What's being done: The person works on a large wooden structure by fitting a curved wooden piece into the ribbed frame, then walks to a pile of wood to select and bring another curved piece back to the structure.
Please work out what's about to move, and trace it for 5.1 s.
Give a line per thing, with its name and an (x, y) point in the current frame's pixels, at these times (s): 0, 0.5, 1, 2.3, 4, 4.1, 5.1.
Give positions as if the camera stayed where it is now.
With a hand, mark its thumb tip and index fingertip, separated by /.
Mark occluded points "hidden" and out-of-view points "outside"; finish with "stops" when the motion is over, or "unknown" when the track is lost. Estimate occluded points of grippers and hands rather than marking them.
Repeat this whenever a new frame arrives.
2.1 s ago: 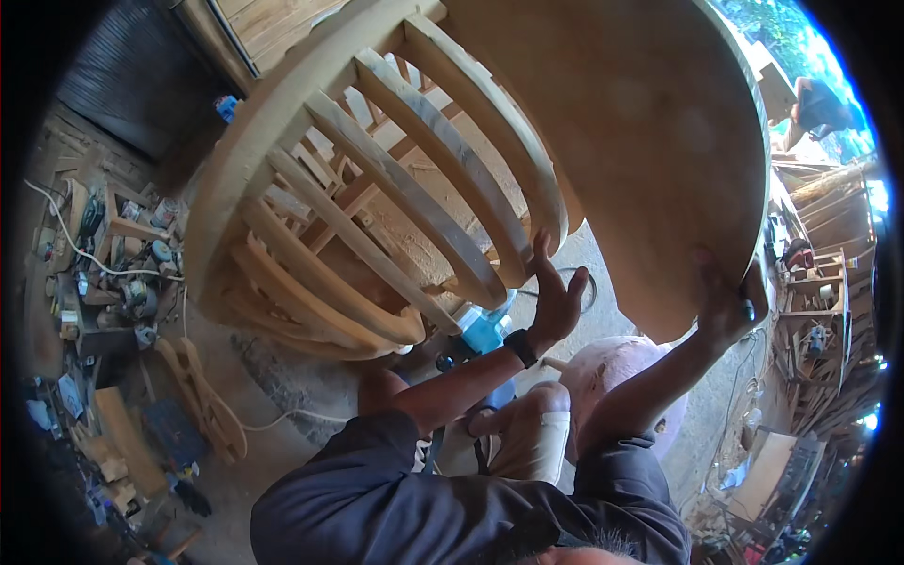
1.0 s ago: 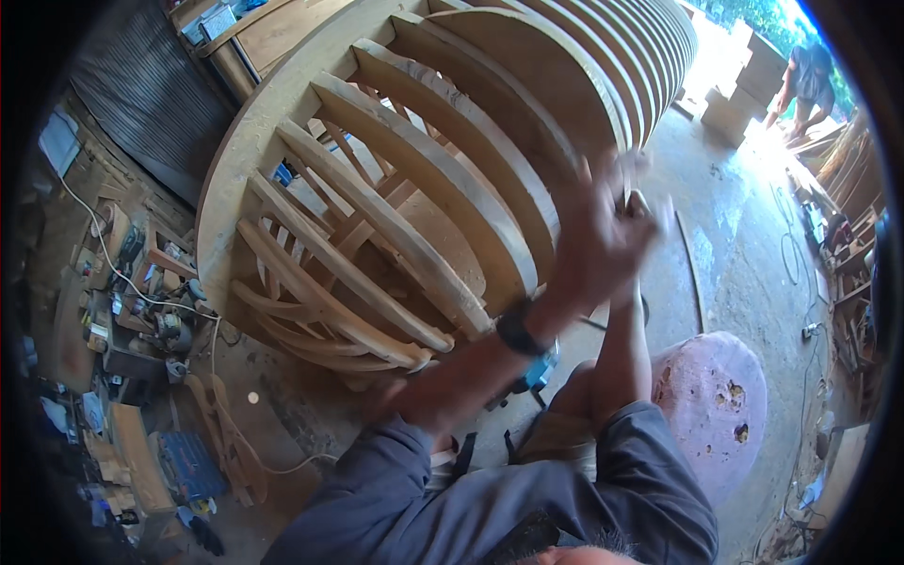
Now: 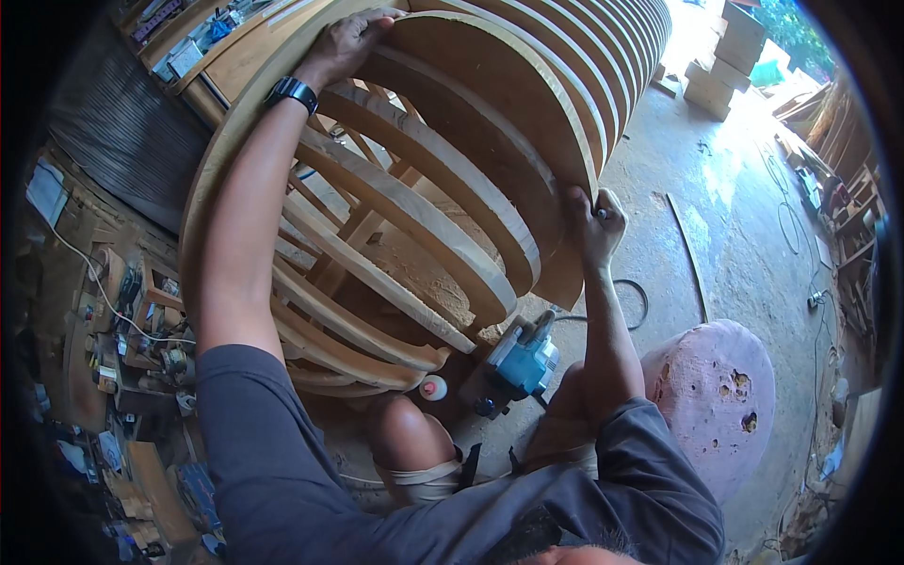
wide wooden board with a rounded edge: (523, 106) (517, 113) (515, 107) (535, 100) (782, 260) (776, 255) (696, 291)
blue marker pen: (602, 213) (598, 219) (600, 215) (624, 214) (820, 416) (821, 408) hidden
left hand: (395, 20)/(396, 15) (401, 32)/(399, 25) (400, 27)/(398, 21) (342, 17)/(311, 21) (670, 333)/(703, 279) (671, 326)/(696, 278) (715, 296)/(716, 293)
right hand: (571, 188)/(595, 214) (571, 194)/(589, 215) (573, 189)/(589, 213) (596, 183)/(609, 215) (851, 338)/(823, 336) (847, 322)/(817, 327) (809, 304)/(829, 277)

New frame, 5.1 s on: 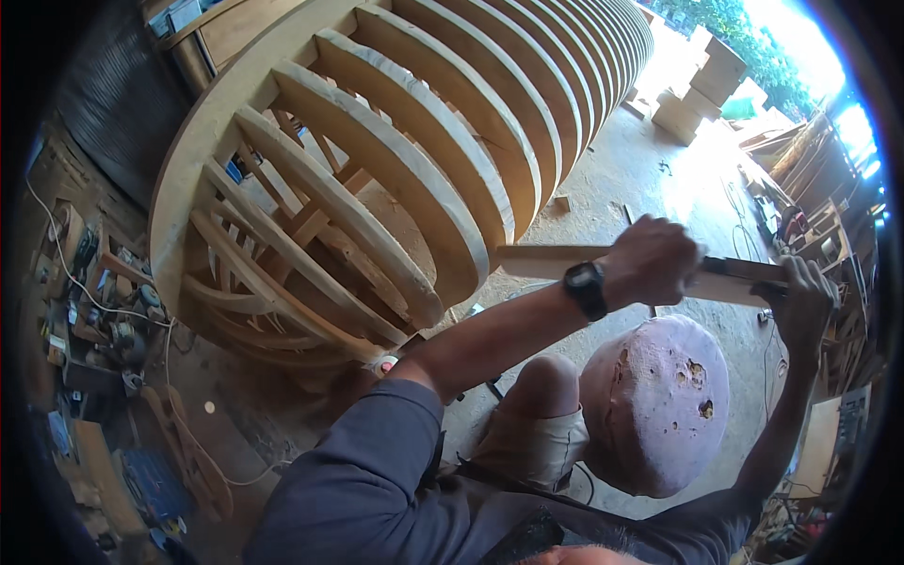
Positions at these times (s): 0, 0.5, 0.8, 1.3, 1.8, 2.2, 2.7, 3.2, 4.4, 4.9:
wide wooden board with a rounded edge: (664, 274) (747, 160) (678, 117) (564, 122) (559, 134) (543, 126) (533, 146) (549, 144) (547, 154) (540, 134)
blue marker pen: hidden hidden (787, 181) (659, 183) (631, 180) (618, 199) (591, 192) (606, 199) (598, 197) (643, 218)
left hand: (683, 276)/(683, 274) (639, 226)/(638, 216) (600, 218)/(607, 227) (557, 243)/(563, 244) (541, 247)/(553, 250) (529, 249)/(541, 250) (520, 251)/(531, 255) (522, 251)/(532, 252) (517, 253)/(522, 244) (531, 250)/(543, 252)
right hand: (769, 291)/(788, 267) (825, 249)/(835, 244) (775, 171)/(780, 174) (634, 171)/(654, 187) (608, 167)/(634, 186) (584, 186)/(612, 205) (562, 179)/(589, 199) (572, 184)/(596, 205) (569, 185)/(590, 204) (620, 197)/(634, 220)

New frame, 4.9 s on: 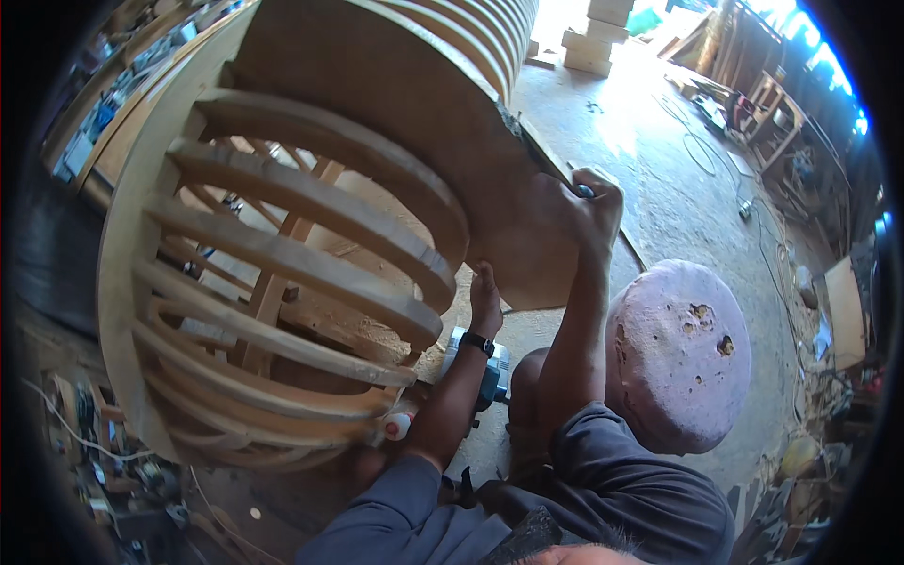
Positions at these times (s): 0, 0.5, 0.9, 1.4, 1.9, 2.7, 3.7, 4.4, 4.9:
wide wooden board with a rounded edge: (438, 141) (526, 69) (699, 18) (835, 264) (795, 248) hidden (801, 174) (811, 203) (832, 221)
left hand: (480, 263)/(494, 256) (515, 270)/(518, 276) (646, 271)/(609, 278) (309, 401)/(300, 429) (430, 128)/(428, 155) (488, 77)/(484, 92) (676, 65)/(676, 70) (761, 106)/(753, 107) (756, 127)/(752, 129)
right hand: (547, 179)/(573, 196) (687, 189)/(695, 213) (814, 119)/(813, 126) unknown

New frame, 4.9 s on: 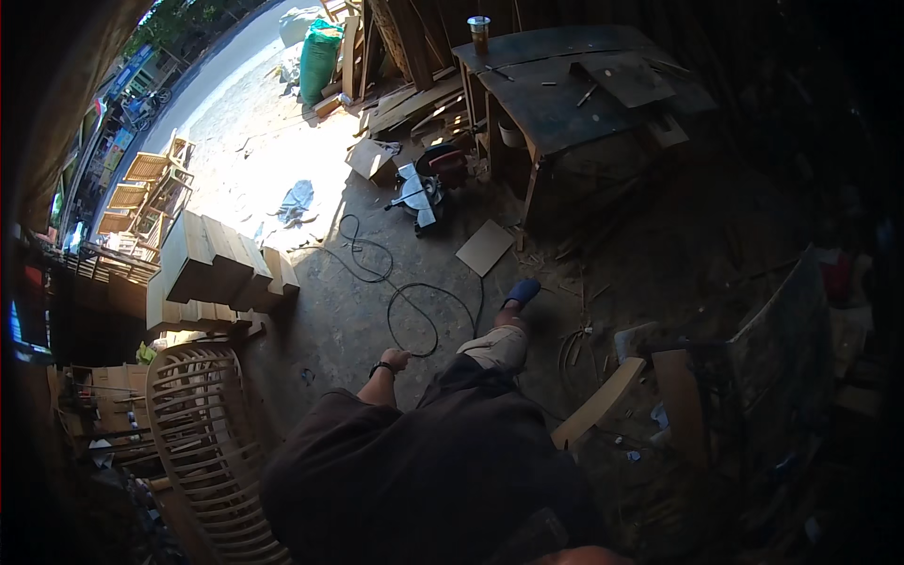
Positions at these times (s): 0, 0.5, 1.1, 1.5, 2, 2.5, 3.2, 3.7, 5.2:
wide wooden board with a rounded edge: (599, 404) (669, 306) (674, 307) (718, 282) (753, 235) (739, 199) (713, 90) (698, 61) (654, 41)
blue marker pen: hidden hidden hidden hidden (754, 246) (756, 177) (746, 104) (729, 65) (755, 119)
left hand: (425, 345)/(423, 347) (547, 215)/(544, 218) (618, 209)/(612, 210) (700, 177)/(697, 177) (727, 136)/(724, 136) (712, 113)/(705, 111) (711, 61)/(704, 67) (658, 14)/(645, 16) (660, 28)/(652, 26)
right hand: (568, 444)/(579, 451) (647, 357)/(648, 367) (667, 336)/(667, 343) (712, 296)/(712, 304) (752, 242)/(753, 251) (753, 211)/(754, 216) (748, 105)/(748, 103) (731, 66)/(728, 63) (750, 117)/(750, 119)

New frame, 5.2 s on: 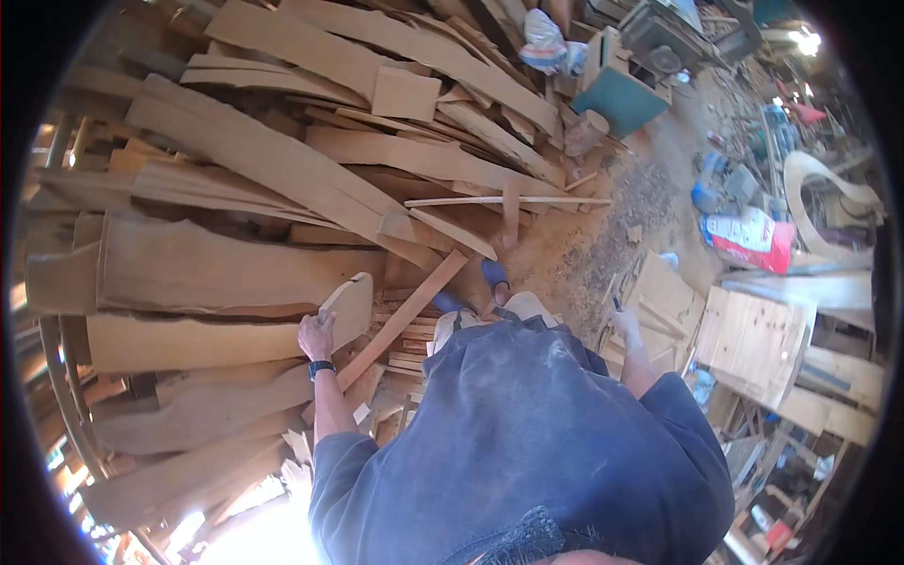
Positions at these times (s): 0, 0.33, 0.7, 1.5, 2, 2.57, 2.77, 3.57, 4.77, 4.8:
wide wooden board with a rounded edge: (346, 311) (352, 293) (341, 286) (338, 257) stops
blue marker pen: (617, 304) (599, 322) (606, 287) (629, 292) (679, 261) (700, 274) (705, 224) (644, 105) stops
left hand: (334, 315)/(320, 326) (327, 311)/(315, 309) (314, 293)/(303, 293) (449, 334)/(446, 339) (522, 261)/(525, 269) (573, 167)/(571, 173) (578, 149)/(572, 151) (605, 246)/(601, 251) stops
right hand: (607, 310)/(608, 315) (590, 328)/(593, 335) (599, 296)/(605, 304) (624, 297)/(622, 304) (671, 262)/(670, 269) (691, 277)/(690, 282) (697, 229)/(696, 233) (644, 113)/(641, 116) stops

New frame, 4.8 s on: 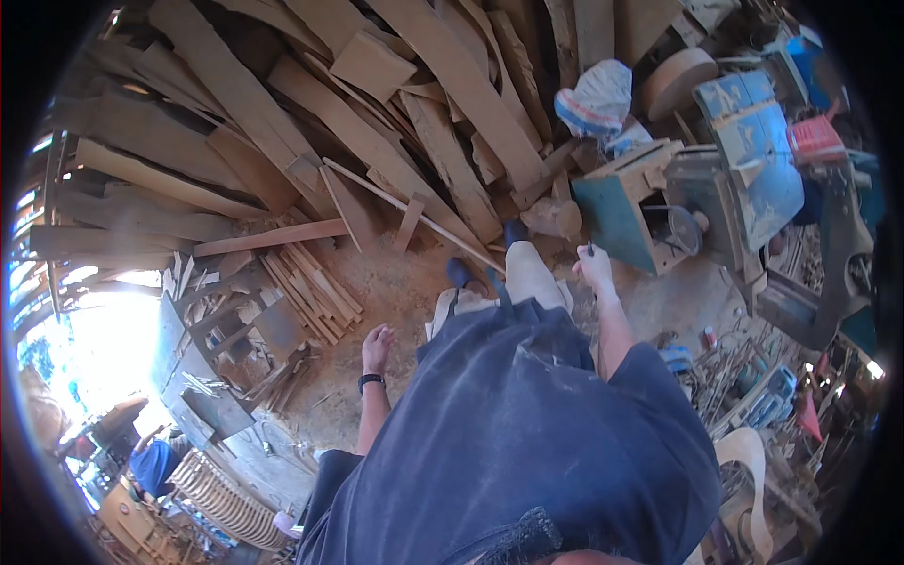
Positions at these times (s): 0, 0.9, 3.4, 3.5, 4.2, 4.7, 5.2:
blue marker pen: (589, 250) hidden hidden hidden (517, 90) (516, 120) (430, 164)
concave curved wooden offcut with a flared end: (511, 85) (511, 85) (511, 85) (500, 114) (505, 116) (493, 116) (436, 131)
left hand: (387, 330)/(388, 326) (480, 311)/(459, 310) unknown
right hand: (583, 250)/(581, 251) (530, 141)/(535, 144) (474, 130)/(479, 134) (498, 116)/(505, 122) (505, 98)/(519, 89) (499, 118)/(515, 122) (432, 163)/(438, 149)

